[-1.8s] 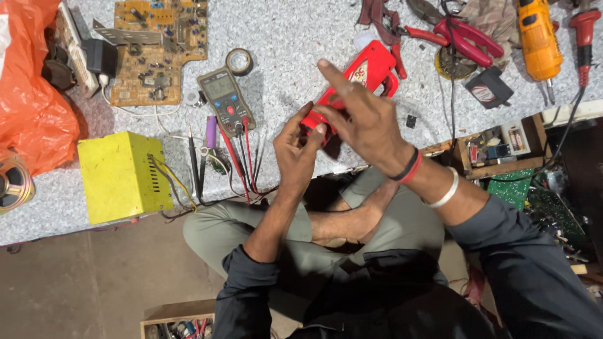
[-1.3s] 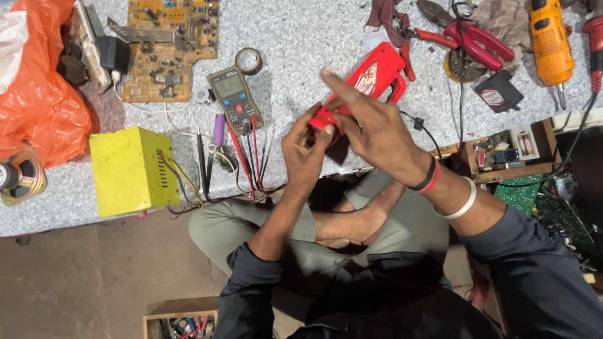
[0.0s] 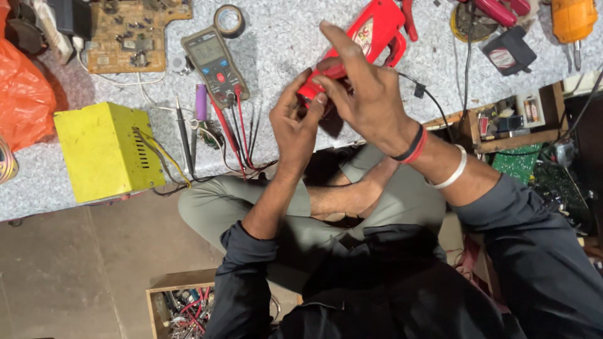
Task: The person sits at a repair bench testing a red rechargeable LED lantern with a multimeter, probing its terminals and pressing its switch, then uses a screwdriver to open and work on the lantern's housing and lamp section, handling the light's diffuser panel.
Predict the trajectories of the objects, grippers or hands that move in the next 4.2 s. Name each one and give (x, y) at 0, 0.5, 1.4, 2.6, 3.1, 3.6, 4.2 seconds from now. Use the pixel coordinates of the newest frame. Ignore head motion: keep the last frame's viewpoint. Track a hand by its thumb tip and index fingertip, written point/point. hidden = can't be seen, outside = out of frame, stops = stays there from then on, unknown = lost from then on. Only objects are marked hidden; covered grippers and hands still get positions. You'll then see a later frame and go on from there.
red rechargeable LED lantern: (367, 42) (359, 57) (362, 67) (342, 70) (334, 62) (338, 57) (348, 66)
red-handled screwdriver: (334, 71) (351, 97) (395, 123) hidden hidden (425, 17) (434, 57)
left hand: (323, 97)/(310, 72) (332, 110)/(311, 75) (358, 128)/(331, 95) (304, 107)/(296, 81) (289, 91)/(281, 65) (322, 96)/(296, 58) (325, 100)/(305, 60)
right hand: (320, 82)/(326, 28) (347, 108)/(368, 101) (387, 124)/(396, 133) unknown

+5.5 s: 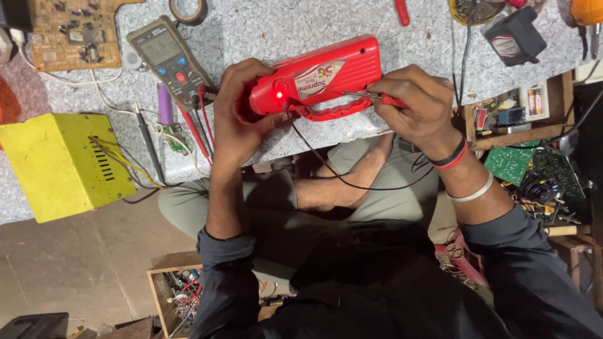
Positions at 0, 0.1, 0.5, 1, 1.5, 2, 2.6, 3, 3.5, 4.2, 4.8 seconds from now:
red rechargeable LED lantern: (318, 79) (317, 78) (314, 74) (310, 66) (308, 67) (308, 71) stops
red-handled screwdriver: (384, 99) (385, 96) (406, 87) (450, 35) (374, 39) (373, 53) (376, 53) (375, 49) (377, 46) (377, 47) (362, 40)
left hand: (295, 120)/(271, 74) (295, 118)/(272, 73) (292, 113)/(266, 68) (289, 106)/(260, 64) (288, 107)/(258, 66) stops
right hand: (378, 94)/(375, 83) (378, 90)/(375, 80) (381, 82)/(402, 68) (430, 48)/(447, 30) (375, 51)/(370, 16) (357, 60)/(356, 7) (356, 66)/outside (358, 62)/outside (360, 67)/outside (362, 65)/(346, 6) (361, 60)/(338, 0)

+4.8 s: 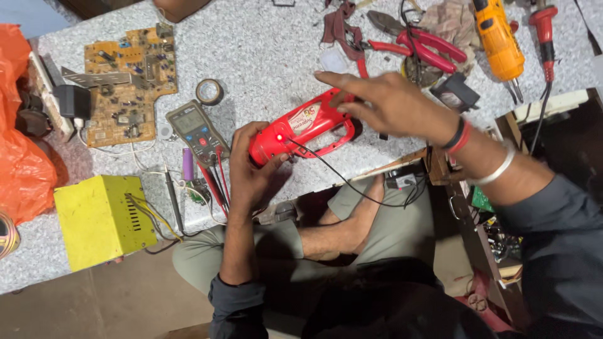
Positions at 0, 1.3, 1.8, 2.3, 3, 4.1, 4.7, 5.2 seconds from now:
red-handled screwdriver: (339, 98) hidden hidden (376, 90) hidden (354, 127) (387, 95) (379, 125)
left hand: (287, 156)/(266, 126) (293, 161)/(274, 126) (295, 159)/(276, 125) (290, 150)/(265, 121) (291, 154)/(264, 127) (290, 152)/(265, 123) (295, 161)/(272, 123) (304, 163)/(280, 129)

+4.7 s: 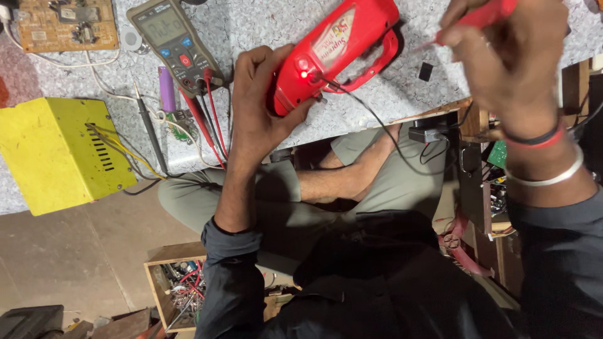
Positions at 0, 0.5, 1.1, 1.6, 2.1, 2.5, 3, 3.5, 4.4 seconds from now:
red rechargeable LED lantern: (334, 49) (339, 55) (344, 50) (347, 52) (349, 57) (346, 61) (347, 60) (346, 61) (341, 66)
red-handled screwdriver: (468, 24) (437, 68) (433, 50) (436, 57) (442, 43) (434, 39) (434, 32) (436, 36) (392, 52)
left hand: (311, 104)/(287, 48) (322, 107)/(297, 58) (330, 104)/(303, 58) (331, 106)/(303, 61) (340, 122)/(317, 67) (355, 148)/(347, 75) (355, 147)/(351, 78) (356, 146)/(349, 79) (348, 150)/(347, 84)
right hand: (446, 36)/outside (419, 74)/(452, 33) (417, 58)/(444, 13) (400, 66)/(435, 4) (414, 52)/outside (411, 48)/outside (417, 48)/outside (412, 47)/outside (441, 42)/(419, 22)

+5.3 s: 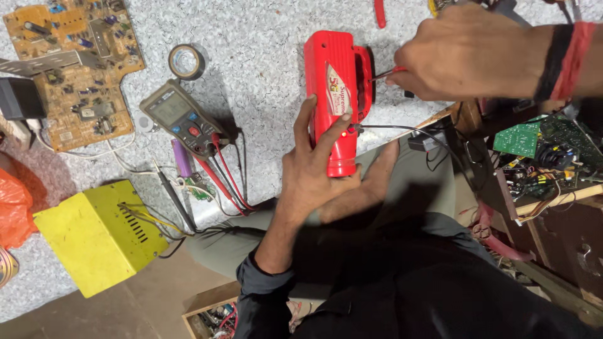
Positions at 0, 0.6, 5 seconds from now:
red rechargeable LED lantern: (334, 99) (336, 100) (404, 65)
left hand: (356, 171)/(346, 114) (355, 171)/(348, 118) (386, 104)/(416, 21)
right hand: (400, 87)/(438, 69) (415, 90)/(397, 67) unknown

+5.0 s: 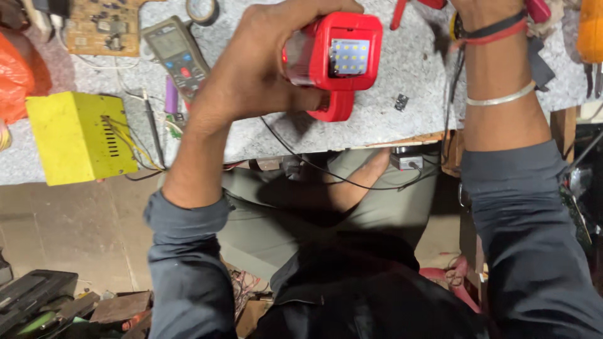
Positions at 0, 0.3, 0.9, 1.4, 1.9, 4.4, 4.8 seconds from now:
red rechargeable LED lantern: (337, 62) (331, 53) (315, 45) (311, 44) (321, 42) (304, 84) (302, 89)
red-handled screwdriver: hidden hidden hidden hidden hidden (378, 47) (367, 110)
white translucent diffuser panel: hidden hidden (329, 25) (310, 11) (311, 11) hidden (362, 48)
left hand: (321, 98)/(346, 20) (332, 88)/outside (334, 75)/outside (307, 33)/outside (297, 20)/(306, 1) (288, 90)/(287, 66) (283, 103)/(281, 81)

